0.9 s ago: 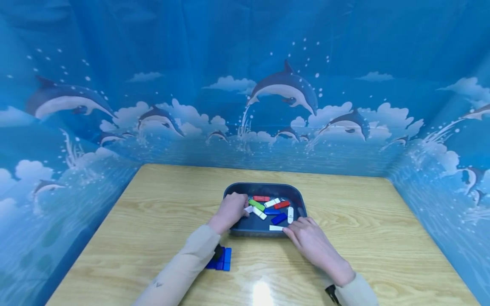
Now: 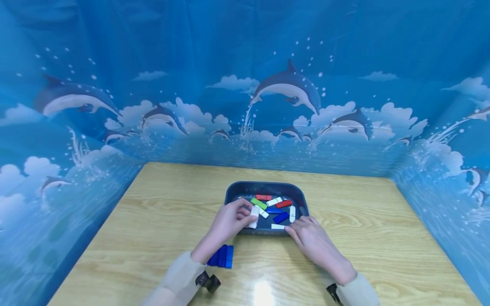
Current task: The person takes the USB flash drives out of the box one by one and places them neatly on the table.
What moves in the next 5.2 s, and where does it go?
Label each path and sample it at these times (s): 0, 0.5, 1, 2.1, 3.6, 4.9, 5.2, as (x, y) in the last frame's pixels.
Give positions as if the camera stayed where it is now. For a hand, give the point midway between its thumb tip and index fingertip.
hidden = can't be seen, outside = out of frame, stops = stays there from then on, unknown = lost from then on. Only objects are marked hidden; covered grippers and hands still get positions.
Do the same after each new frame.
pale lavender-white USB drive: (254, 217) (247, 238) (239, 253) (237, 257) stops
white capped USB drive: (263, 212) (263, 212) (263, 212) (263, 212) (260, 215) (260, 219) (255, 232)
left hand: (255, 214) (249, 233) (241, 252) (233, 223) (261, 216) (262, 213) (256, 225)

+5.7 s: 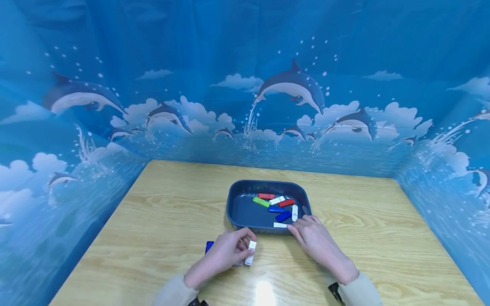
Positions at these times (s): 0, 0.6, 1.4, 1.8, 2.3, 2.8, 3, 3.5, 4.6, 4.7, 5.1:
white rectangular USB drive: (281, 225) (281, 225) (281, 225) (281, 225) (281, 225) (281, 225) (281, 225) (281, 225) (276, 213) stops
left hand: (255, 248) (251, 250) (248, 224) stops
right hand: (288, 229) (288, 229) (288, 229) (288, 230) (288, 229) (288, 228) (288, 227) (280, 222) (277, 213) (277, 210) (279, 208)

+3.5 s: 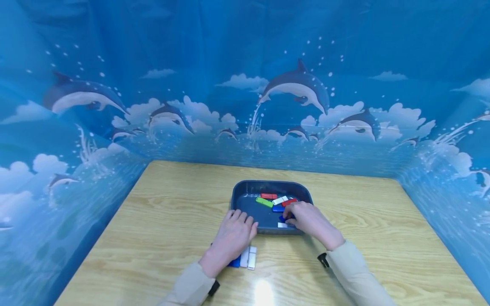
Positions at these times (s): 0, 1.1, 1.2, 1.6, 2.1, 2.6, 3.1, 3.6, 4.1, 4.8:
white rectangular USB drive: (284, 225) (281, 214) (282, 211) (283, 211) (279, 231) (266, 259) (260, 259) stops
right hand: (285, 222) (281, 213) (281, 210) (284, 209) (279, 227) (264, 254) (259, 255) (263, 249) (282, 216) (285, 214)

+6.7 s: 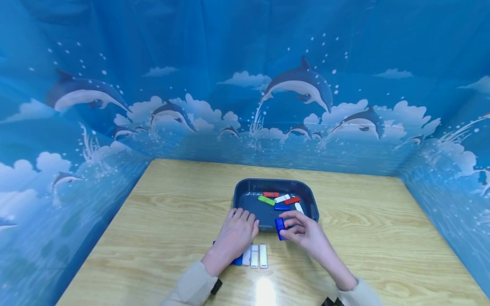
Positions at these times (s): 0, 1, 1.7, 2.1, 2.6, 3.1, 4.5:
dark blue USB drive: (281, 229) (274, 252) (273, 255) stops
right hand: (279, 225) (273, 250) (272, 254) (270, 256) (272, 249) (298, 207) (282, 210)

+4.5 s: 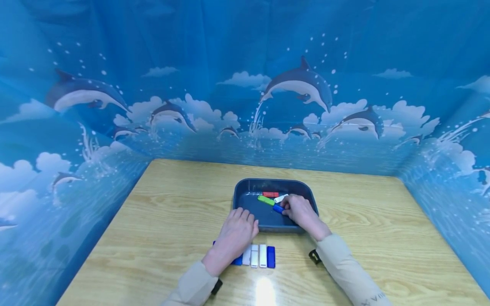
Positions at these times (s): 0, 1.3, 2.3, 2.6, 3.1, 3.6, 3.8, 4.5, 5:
blue rounded USB drive: (280, 209) (289, 214) (282, 256) stops
white rounded USB drive: (300, 210) (300, 210) (300, 210) (300, 210) (300, 210) (300, 210) (300, 210) (292, 208) (289, 210)
right hand: (281, 210) (288, 208) (278, 253) (277, 253) (283, 245) (291, 211) (294, 207) (292, 209) (289, 210)

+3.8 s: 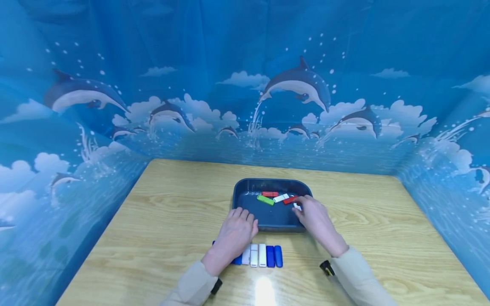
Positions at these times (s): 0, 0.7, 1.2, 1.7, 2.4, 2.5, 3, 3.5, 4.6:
white rounded USB drive: (297, 207) (291, 208) (288, 209) (287, 204) (292, 207) (293, 209) (291, 236) (289, 255) (286, 256)
right hand: (293, 206) (291, 209) (288, 210) (285, 204) (290, 200) (292, 202) (289, 230) (285, 251) (289, 234)

